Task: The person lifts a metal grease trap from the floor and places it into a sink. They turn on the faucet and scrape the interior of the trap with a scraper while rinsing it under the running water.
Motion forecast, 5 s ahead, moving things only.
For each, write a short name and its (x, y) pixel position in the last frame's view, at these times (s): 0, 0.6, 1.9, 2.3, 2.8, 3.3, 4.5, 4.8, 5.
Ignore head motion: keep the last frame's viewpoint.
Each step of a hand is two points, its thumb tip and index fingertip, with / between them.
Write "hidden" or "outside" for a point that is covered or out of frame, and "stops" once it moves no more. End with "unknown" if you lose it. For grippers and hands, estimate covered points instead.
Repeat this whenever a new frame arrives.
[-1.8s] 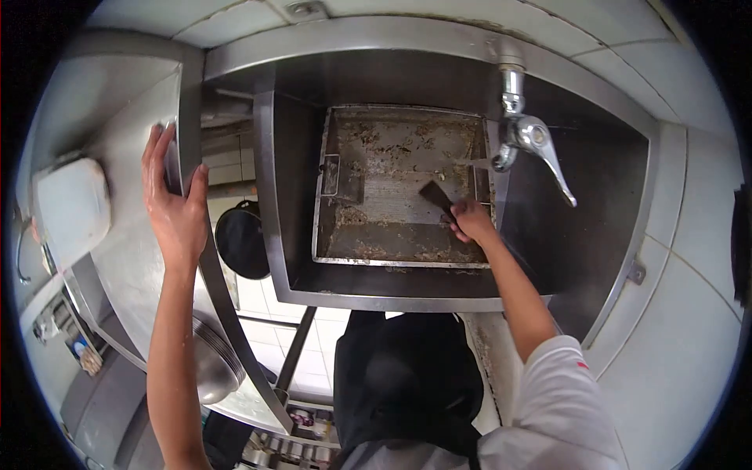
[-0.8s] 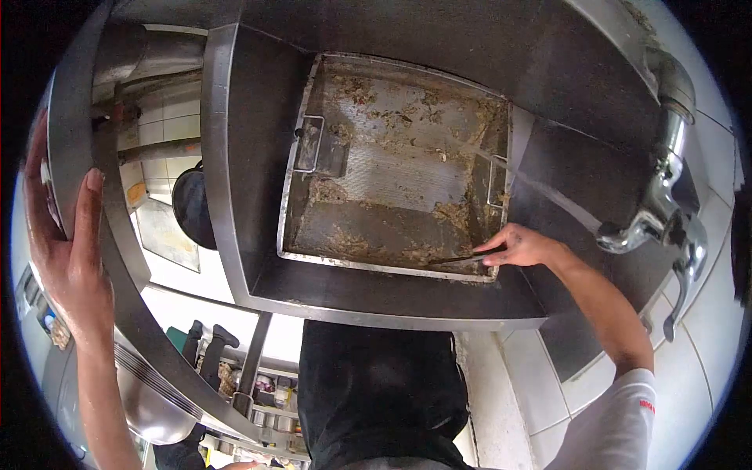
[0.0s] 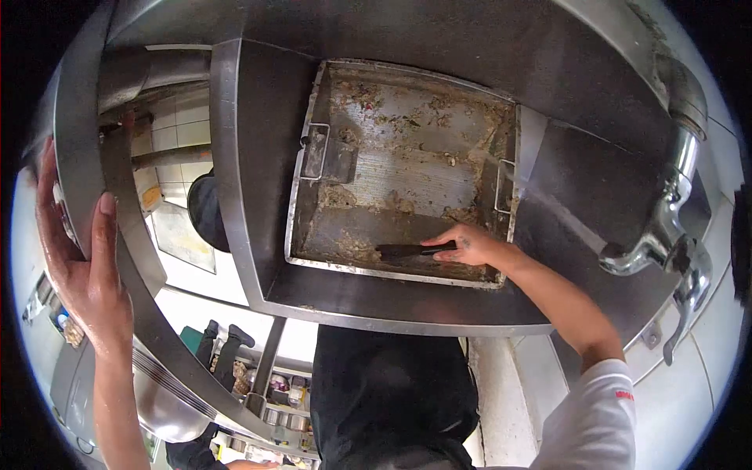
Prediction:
black-handled metal scraper: (414, 250) (352, 231) (467, 238) (497, 243) (482, 263) (480, 261) (398, 254) (436, 250) (352, 251)
left hand: (96, 200)/(59, 151) (100, 196)/(60, 147) (97, 199)/(61, 148) (101, 209)/(64, 161) (112, 224)/(98, 189) (106, 219)/(87, 182) (97, 206)/(66, 155) (96, 201)/(62, 150) (96, 199)/(61, 147)
right hand: (437, 260)/(425, 245) (376, 243)/(367, 226) (491, 242)/(479, 225) (512, 248)/(507, 236) (495, 272)/(501, 264) (493, 266)/(494, 258) (433, 259)/(425, 247) (446, 258)/(438, 248) (379, 253)/(370, 241)

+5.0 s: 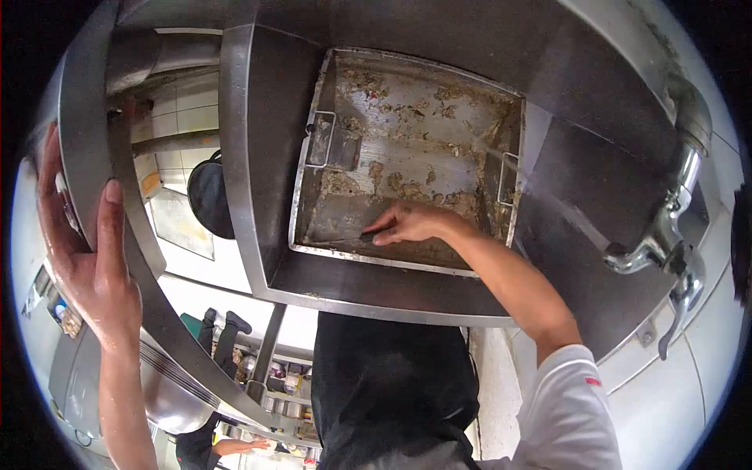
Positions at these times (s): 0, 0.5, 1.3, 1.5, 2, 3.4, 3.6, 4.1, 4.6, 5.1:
black-handled metal scraper: (356, 239) (345, 234) (495, 260) (478, 254) (471, 261) (428, 229) (495, 276) (494, 274) (476, 250) (469, 225)
right hand: (384, 241)/(375, 230) (366, 241)/(359, 230) (507, 267)/(510, 265) (496, 263)/(497, 251) (484, 264)/(480, 252) (441, 240)/(444, 226) (498, 276)/(502, 264) (499, 271)/(505, 261) (488, 256)/(493, 249) (478, 228)/(484, 222)

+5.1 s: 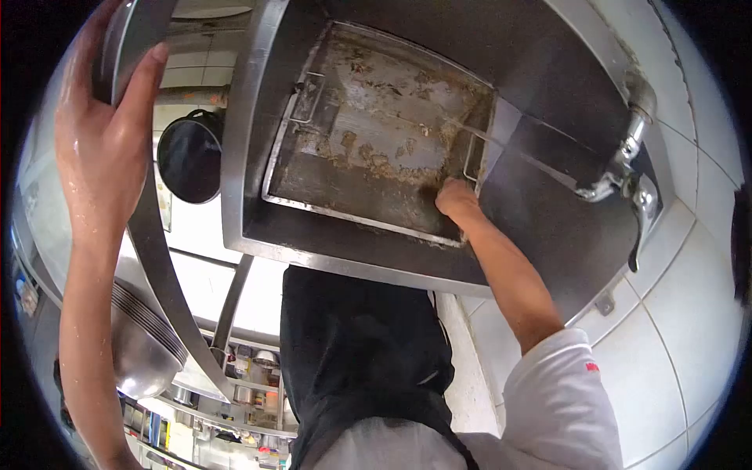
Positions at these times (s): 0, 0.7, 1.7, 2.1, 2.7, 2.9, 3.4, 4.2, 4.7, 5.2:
black-handled metal scraper: (436, 194) (425, 197) (396, 187) (392, 180) (361, 153) (377, 174) (365, 158) (422, 188) (485, 237) (463, 247)
right hand: (444, 197)/(450, 193) (435, 198)/(435, 188) (407, 196)/(407, 183) (407, 188)/(404, 181) (374, 174)/(373, 156) (388, 185)/(386, 168) (377, 174)/(371, 157) (431, 208)/(430, 186) (496, 256)/(496, 232) (477, 256)/(478, 239)

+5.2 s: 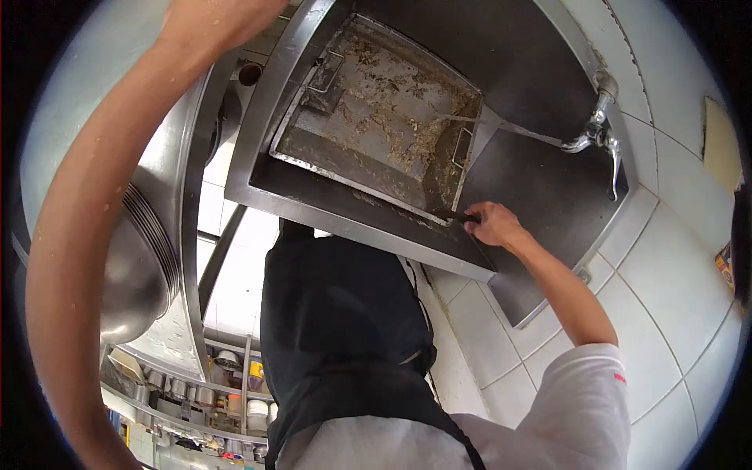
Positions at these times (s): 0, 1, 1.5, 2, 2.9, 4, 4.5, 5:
black-handled metal scraper: (457, 216) (464, 181) (469, 199) (457, 188) (440, 215) (468, 187) (472, 183) (476, 183)
right hand: (470, 223)/(470, 210) (473, 189)/(478, 182) (482, 213)/(482, 198) (452, 206)/(454, 205) (439, 219)/(436, 223) (463, 189)/(453, 195) (474, 188)/(466, 192) (477, 188)/(471, 195)

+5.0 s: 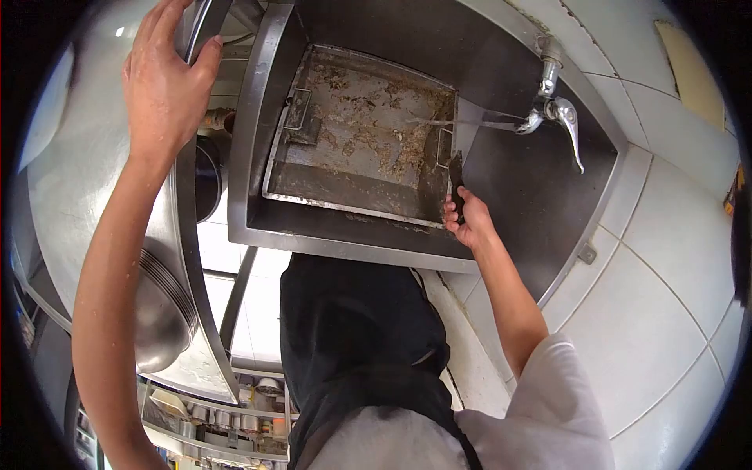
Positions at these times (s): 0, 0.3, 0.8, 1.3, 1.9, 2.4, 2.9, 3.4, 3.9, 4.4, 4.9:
black-handled metal scraper: (456, 183) (450, 173) (462, 237) (472, 225) (467, 170) (467, 117) (474, 120) (484, 231) (479, 192) (469, 206) (471, 207)
left hand: (205, 44)/outside (206, 43)/outside (222, 24)/outside (213, 30)/outside (211, 31)/outside (217, 30)/outside stops
right hand: (458, 188)/(453, 196) (454, 174)/(447, 182) (474, 242)/(461, 247) (484, 225)/(475, 231) (477, 179)/(469, 184) (471, 124)/(465, 126) (476, 128)/(471, 130) (505, 235)/(504, 236) (494, 187)/(500, 180) (488, 199)/(495, 186) (491, 202)/(499, 195)

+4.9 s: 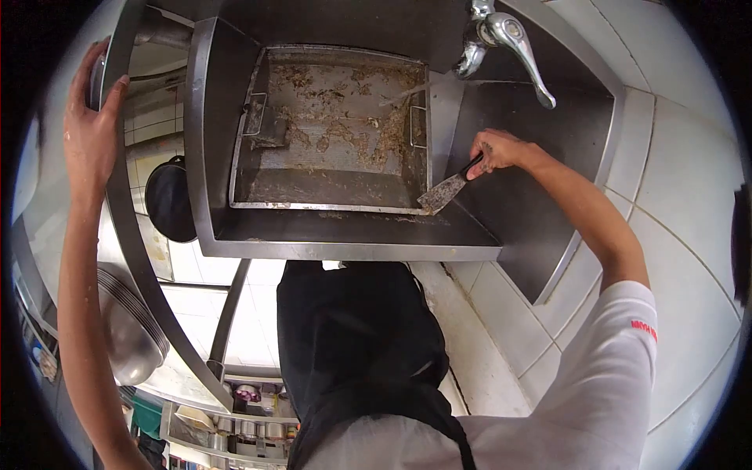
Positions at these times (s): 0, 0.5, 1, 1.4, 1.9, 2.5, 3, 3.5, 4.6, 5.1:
black-handled metal scraper: (451, 186) (444, 197) (456, 179) (451, 186) (446, 190) (426, 197) (420, 184) (392, 165) (383, 139) (409, 111)
right hand: (472, 177)/(483, 168) (466, 186)/(476, 173) (477, 172)/(486, 162) (471, 178)/(479, 165) (468, 186)/(483, 181) (446, 192)/(468, 202) (421, 185)/(425, 176) (389, 172)/(387, 173) (377, 147)/(376, 151) (408, 122)/(414, 117)

